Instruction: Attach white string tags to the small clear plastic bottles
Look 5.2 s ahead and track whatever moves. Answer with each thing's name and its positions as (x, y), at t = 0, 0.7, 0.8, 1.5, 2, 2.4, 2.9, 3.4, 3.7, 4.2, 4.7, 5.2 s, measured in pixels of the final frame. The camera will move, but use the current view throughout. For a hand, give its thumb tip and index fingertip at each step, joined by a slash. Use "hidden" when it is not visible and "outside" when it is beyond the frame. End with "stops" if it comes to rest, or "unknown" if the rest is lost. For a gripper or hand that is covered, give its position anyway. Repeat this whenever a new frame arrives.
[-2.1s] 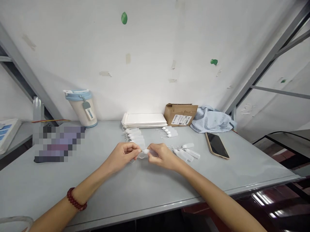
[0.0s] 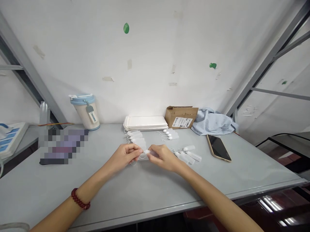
small clear bottle with white cap and string: (151, 153) (150, 155) (150, 154) (140, 140) stops
small clear bottle with white cap and string: (174, 137) (174, 137) (174, 137) (174, 137) (174, 137) (174, 137) (174, 138) (162, 140) (156, 146) (153, 148) stops
left hand: (143, 149)/(141, 156) (143, 152)/(141, 159) (143, 151)/(141, 158) (133, 140)/(130, 146) (131, 138)/(132, 140) (129, 139)/(130, 138) (129, 139)/(128, 136) (138, 141)/(138, 138) (140, 144)/(141, 142) (142, 147)/(145, 148) stops
right hand: (148, 155)/(150, 157) (147, 157)/(152, 161) (147, 156)/(151, 159) (168, 136)/(166, 136) (177, 138)/(172, 135) (177, 139)/(172, 136) (175, 140)/(171, 137) (161, 143)/(161, 140) (155, 148)/(155, 145) (153, 151)/(153, 148) stops

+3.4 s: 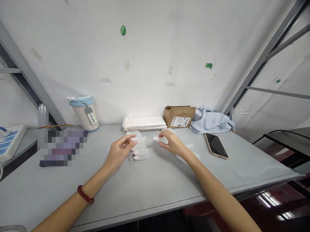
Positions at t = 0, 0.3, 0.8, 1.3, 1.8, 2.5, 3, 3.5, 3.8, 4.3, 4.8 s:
small clear bottle with white cap and string: (160, 139) (155, 145) (152, 147) (152, 147) (152, 146) (152, 147) (151, 146) stops
left hand: (137, 141)/(137, 138) (139, 143)/(140, 142) (141, 146)/(144, 147) (141, 146)/(144, 147) (140, 145)/(143, 147) (140, 145)/(143, 147) (140, 145)/(142, 147) (140, 145)/(142, 149) (140, 147)/(141, 151) (140, 146)/(142, 150) (140, 145)/(141, 148)
right hand: (160, 142)/(160, 139) (154, 147)/(154, 145) (152, 150)/(152, 147) (152, 150)/(151, 147) (151, 150)/(151, 147) (151, 150)/(151, 147) (152, 148)/(149, 145) (153, 148)/(149, 146) (152, 148)/(147, 146) (151, 148)/(146, 146) (152, 146)/(148, 144)

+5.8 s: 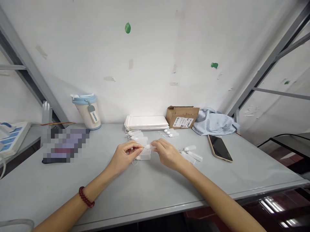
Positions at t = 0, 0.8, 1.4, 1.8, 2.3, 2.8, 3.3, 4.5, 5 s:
small clear bottle with white cap and string: (152, 147) (141, 131) (139, 134) stops
small clear bottle with white cap and string: (174, 135) hidden hidden hidden (173, 134) (174, 136) (172, 136) (152, 145) (152, 145)
left hand: (143, 148)/(143, 151) (130, 134)/(130, 136) (130, 133)/(131, 134) (130, 136)/(131, 136) (123, 138)/(127, 131) (124, 138)/(128, 133) (126, 139)/(130, 134) (141, 143)/(142, 146) (141, 144)/(142, 147)
right hand: (155, 148)/(150, 147) (160, 139)/(157, 135) (167, 133)/(165, 133) (167, 133)/(166, 133) (173, 136)/(170, 134) (177, 138)/(171, 136) (170, 138)/(166, 135) (154, 148)/(148, 144) (154, 147)/(148, 144)

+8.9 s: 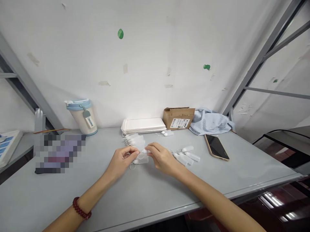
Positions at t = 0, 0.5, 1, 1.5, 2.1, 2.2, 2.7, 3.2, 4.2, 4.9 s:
small clear bottle with white cap and string: (148, 151) (147, 152) (147, 150) (148, 150) (144, 149) (142, 148) (139, 148) (139, 150) hidden hidden
small clear bottle with white cap and string: (170, 134) (170, 134) (170, 134) (170, 134) (170, 134) (169, 134) (169, 134) (169, 135) (157, 141) (151, 149)
left hand: (140, 152)/(139, 157) (139, 153)/(139, 157) (137, 149)/(138, 154) (141, 150)/(139, 157) (135, 148)/(135, 153) (133, 147)/(132, 153) (131, 147)/(131, 153) (129, 146)/(130, 143) (134, 145)/(135, 143) (137, 146)/(138, 150)
right hand: (150, 153)/(144, 151) (149, 153)/(143, 151) (148, 152)/(143, 149) (148, 152)/(143, 148) (153, 145)/(150, 141) (158, 140)/(156, 137) (168, 136)/(164, 132) (170, 139)/(165, 133) (156, 142)/(151, 141) (150, 147)/(144, 148)

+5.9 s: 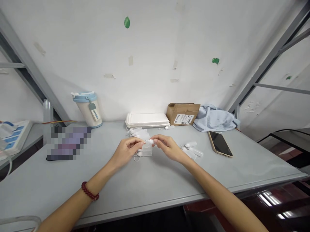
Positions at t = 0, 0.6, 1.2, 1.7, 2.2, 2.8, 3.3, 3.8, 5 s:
small clear bottle with white cap and string: (155, 142) (156, 144) (154, 145) (155, 146) (154, 148) (153, 146) (152, 149) (153, 148) (153, 146)
left hand: (144, 143)/(146, 146) (145, 144)/(147, 149) (145, 146)/(147, 151) (145, 145)/(145, 152) (146, 148)/(147, 152) (144, 146)/(144, 151) (145, 150)/(143, 156) (144, 146)/(141, 153) (145, 144)/(144, 152)
right hand: (155, 140)/(148, 140) (155, 141)/(148, 142) (153, 143)/(149, 146) (152, 144)/(147, 145) (152, 146)/(147, 148) (151, 145)/(147, 147) (150, 148)/(147, 150) (151, 145)/(147, 146) (152, 143)/(148, 144)

